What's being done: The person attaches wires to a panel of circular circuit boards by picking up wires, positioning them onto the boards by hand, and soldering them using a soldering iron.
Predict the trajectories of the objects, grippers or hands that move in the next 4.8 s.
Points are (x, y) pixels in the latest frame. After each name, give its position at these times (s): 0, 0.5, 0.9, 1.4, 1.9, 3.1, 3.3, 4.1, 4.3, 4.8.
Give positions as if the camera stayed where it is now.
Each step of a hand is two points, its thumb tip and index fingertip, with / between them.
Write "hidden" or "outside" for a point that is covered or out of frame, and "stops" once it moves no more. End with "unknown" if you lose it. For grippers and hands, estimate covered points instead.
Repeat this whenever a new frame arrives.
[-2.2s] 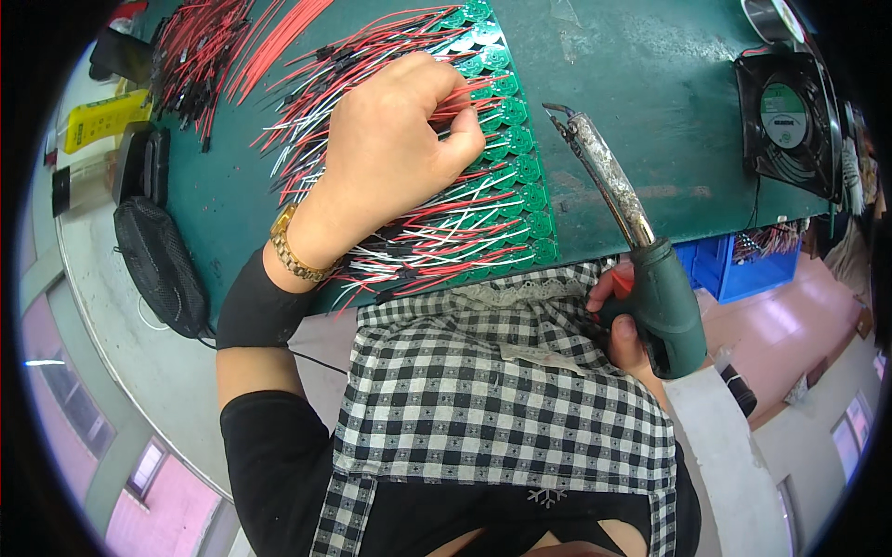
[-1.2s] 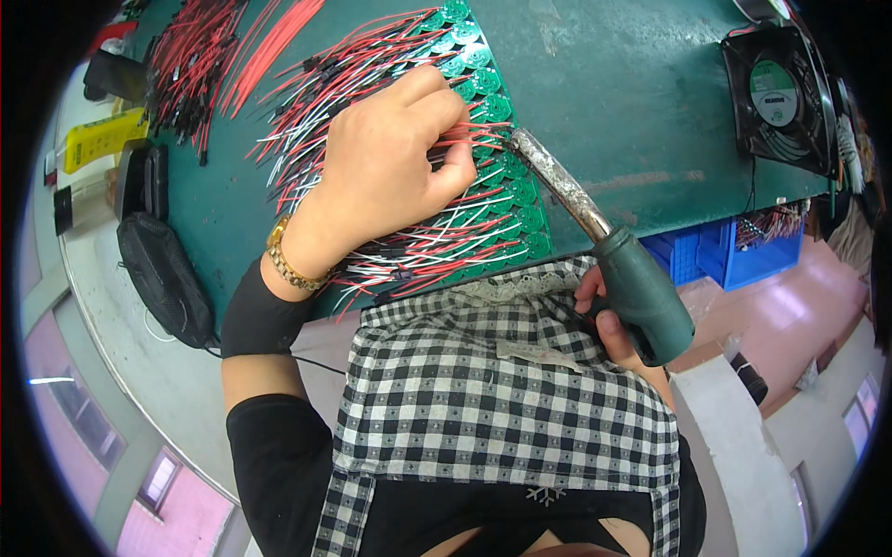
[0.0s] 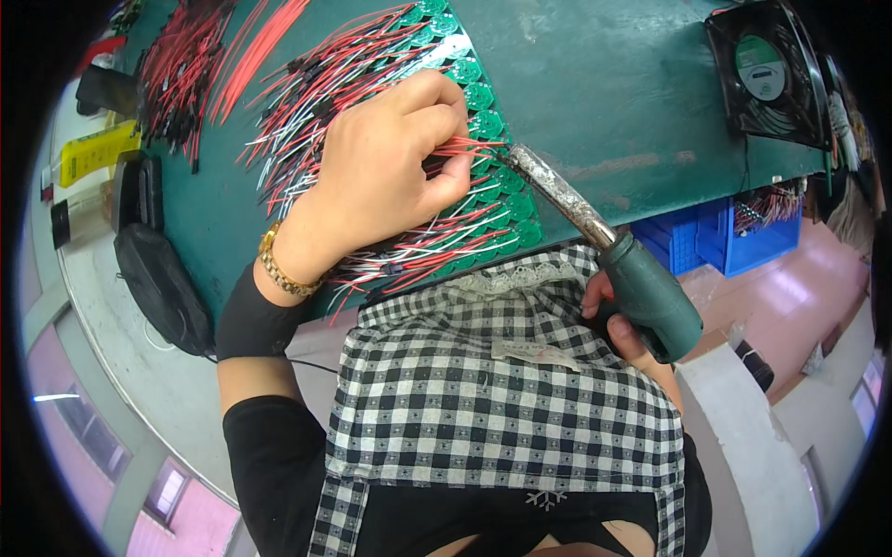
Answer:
green soldering gun: (623, 251) (652, 249) (667, 235) (663, 266) (639, 260) (666, 249) (667, 250) (663, 266) (659, 267) (632, 266)
bunch of red wires: (467, 146) (454, 143) (481, 116) (473, 134) (480, 138) (465, 94) (497, 142) (465, 172) (462, 180) (469, 176)
left hand: (457, 151)/(450, 146) (448, 149)/(437, 143) (465, 122)/(459, 116) (465, 149)/(465, 136) (464, 147)/(461, 139) (448, 111)/(441, 99) (485, 155)/(487, 139) (459, 175)/(460, 172) (457, 178)/(457, 174) (454, 178)/(453, 174)
right hand: (599, 317)/(592, 289) (623, 325)/(606, 274) (637, 312)/(627, 253) (625, 336)/(616, 288) (614, 329)/(600, 291) (636, 318)/(624, 265) (635, 320)/(623, 267) (641, 338)/(620, 280) (636, 340)/(616, 281) (616, 326)/(602, 293)

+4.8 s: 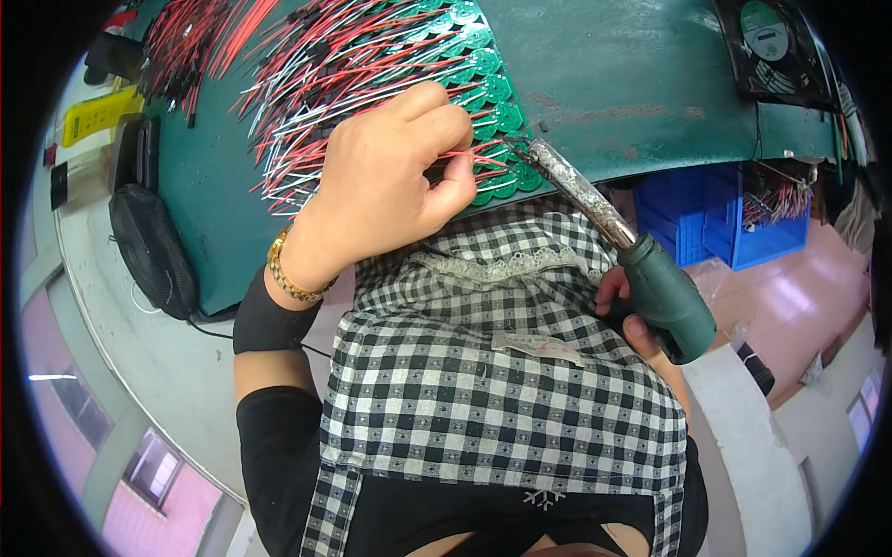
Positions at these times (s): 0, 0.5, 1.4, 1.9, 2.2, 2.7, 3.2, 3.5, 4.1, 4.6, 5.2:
green soldering gun: (640, 253) (668, 255) (670, 256) (647, 264) (640, 262) (657, 266) (638, 265) (663, 262) (668, 261) (666, 261) (722, 248)
bunch of red wires: (467, 152) (458, 153) (476, 202) (488, 198) (481, 199) (485, 204) (484, 202) (481, 202) (484, 199) (481, 203) hidden
left hand: (451, 154)/(449, 149) (448, 157)/(447, 152) (483, 166)/(488, 151) (480, 161)/(483, 161) (476, 163)/(471, 162) (475, 171)/(471, 172) (472, 170)/(469, 167) (469, 171)/(469, 168) (474, 169)/(470, 168) (469, 172)/(465, 169) (90, 134)/(105, 103)
right hand: (622, 318)/(607, 282) (635, 331)/(619, 271) (638, 335)/(634, 252) (619, 329)/(619, 286) (612, 325)/(611, 288) (629, 328)/(621, 281) (611, 329)/(604, 293) (635, 333)/(615, 278) (636, 326)/(619, 272) (633, 328)/(622, 273) (686, 340)/(670, 259)

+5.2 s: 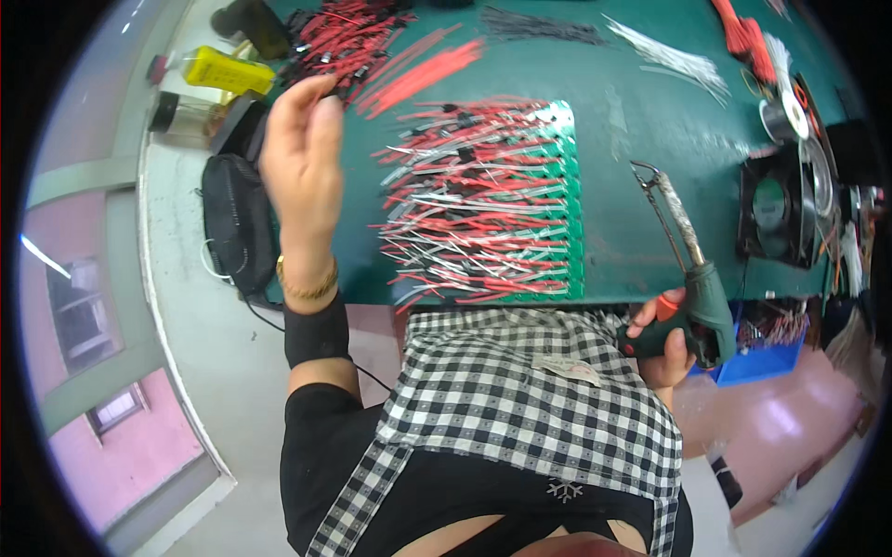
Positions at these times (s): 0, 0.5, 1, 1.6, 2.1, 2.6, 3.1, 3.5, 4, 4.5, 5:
green soldering gun: (700, 278) (712, 233) (741, 213) (746, 205) (719, 190) (695, 142) (676, 172) (653, 167) (637, 175) (627, 176) (645, 178)
bunch of black wires: (544, 26) (544, 26) (570, 8) outside (555, 24) (530, 97) (514, 101) (513, 103) (521, 113) stops
left hand: (324, 101)/(331, 85) (391, 39)/(399, 30) outside outside (576, 50)/(583, 50) (533, 75)/(545, 66) (511, 76)/(516, 69) (518, 84)/(518, 77) (518, 95)/(518, 88) (516, 101)/(514, 94) (513, 104)/(512, 97)
right hand: (676, 334)/(668, 290) (700, 297)/(682, 256) (731, 271)/(706, 228) (737, 262)/(716, 220) (712, 244)/(692, 211) (677, 198)/(672, 174) (647, 219)/(652, 198) (627, 218)/(631, 191) (615, 221)/(611, 213) (604, 225)/(603, 211) (612, 225)/(623, 205)

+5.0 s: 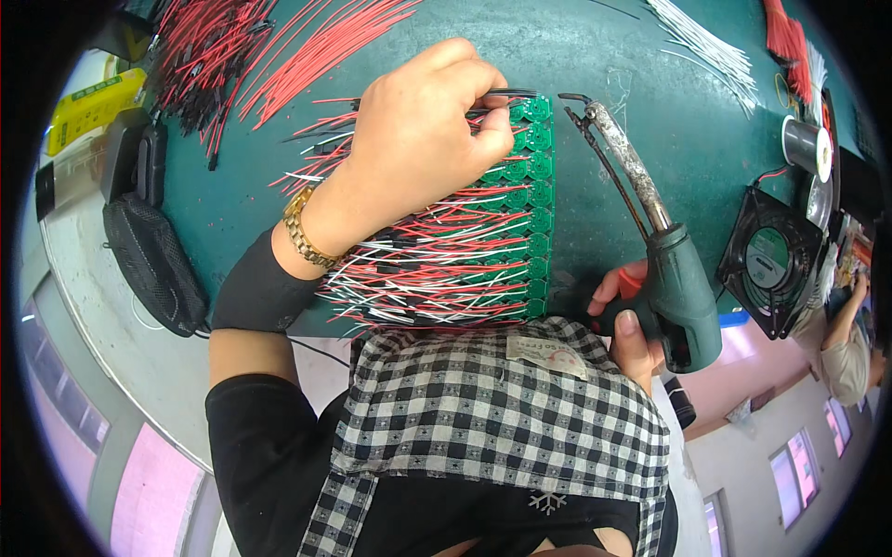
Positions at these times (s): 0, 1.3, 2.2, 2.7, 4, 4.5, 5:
green soldering gun: (668, 242) (645, 242) (688, 230) (667, 253) (640, 239) (622, 243) (629, 253)
bunch of black wires: (496, 96) (512, 115) (511, 119) (520, 83) (509, 132) (510, 137) (499, 147)
left hand: (492, 105)/(491, 96) (498, 120)/(500, 112) (500, 125)/(503, 115) (499, 91)/(520, 74) (515, 134)/(511, 129) (505, 139)/(502, 134) (496, 147)/(490, 144)
right hand: (617, 315)/(628, 258) (612, 314)/(609, 282) (652, 303)/(651, 253) (641, 329)/(638, 269) (612, 315)/(614, 262) (594, 315)/(593, 285) (590, 328)/(596, 276)

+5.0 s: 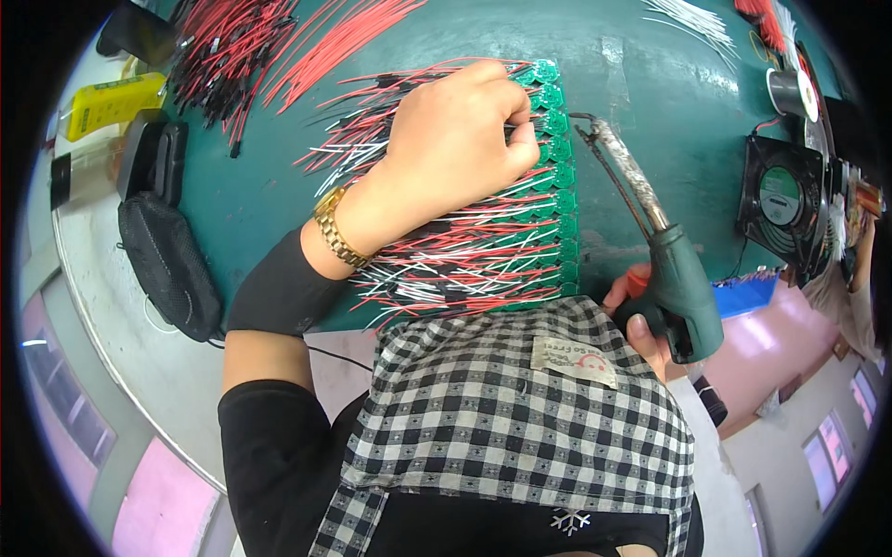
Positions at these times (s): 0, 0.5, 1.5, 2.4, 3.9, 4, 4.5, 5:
green soldering gun: (666, 241) (676, 273) (678, 272) (661, 268) (709, 312) (712, 292) (686, 290) (675, 280)
bunch of black wires: (520, 124) (518, 133) (560, 139) (562, 147) (548, 149) (546, 149) (544, 140) (539, 158)
left hand: (517, 124)/(510, 120) (517, 136)/(513, 127) (561, 142)/(556, 135) (560, 149)/(550, 141) (545, 150)/(536, 142) (545, 149)/(536, 142) (540, 146)/(534, 137) (563, 131)/(565, 102)
right hand: (626, 325)/(630, 267) (636, 352)/(642, 281) (641, 350)/(639, 283) (625, 341)/(624, 302) (649, 359)/(659, 301) (665, 354)/(673, 292) (649, 355)/(644, 295) (638, 353)/(648, 282)

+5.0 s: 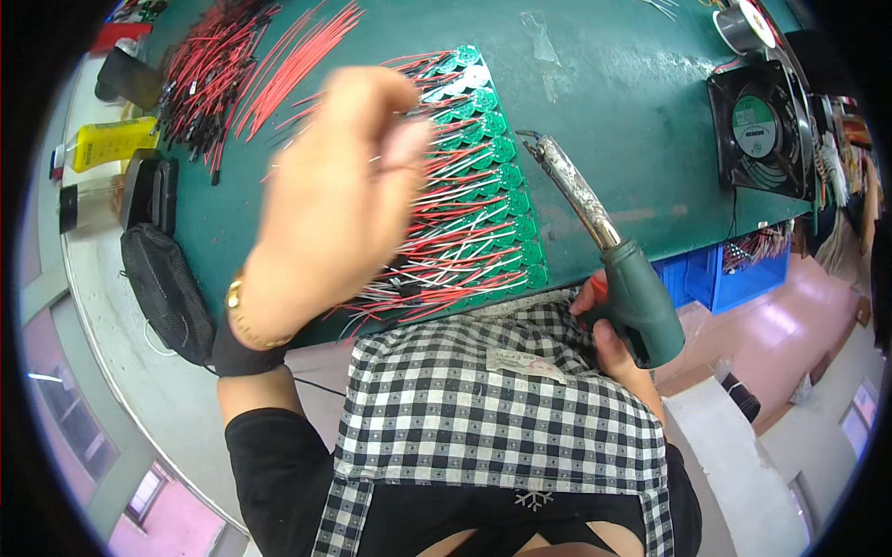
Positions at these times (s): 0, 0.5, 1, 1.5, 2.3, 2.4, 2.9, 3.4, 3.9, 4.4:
green soldering gun: (622, 255) (600, 264) (587, 271) (622, 274) (611, 284) (608, 281) (593, 279) (611, 279) (618, 274) (618, 278)
bunch of black wires: (440, 156) (436, 175) (424, 175) (420, 173) (425, 169) (440, 181) (454, 186) (457, 184) (456, 176) (459, 194)
left hand: (412, 123)/(409, 96) (439, 178)/(432, 171) (428, 183)/(419, 176) (424, 184)/(415, 178) (428, 168)/(423, 165) (440, 181)/(435, 178) (447, 189)/(449, 184) (448, 184)/(450, 179) (452, 181)/(452, 170) (457, 197)/(464, 191)
right hand: (588, 338)/(595, 262) (576, 327)/(566, 292) (557, 334)/(554, 309) (584, 336)/(582, 289) (578, 347)/(580, 302) (582, 340)/(574, 320) (575, 336)/(566, 317) (581, 342)/(572, 304) (590, 340)/(584, 288) (590, 334)/(584, 317)

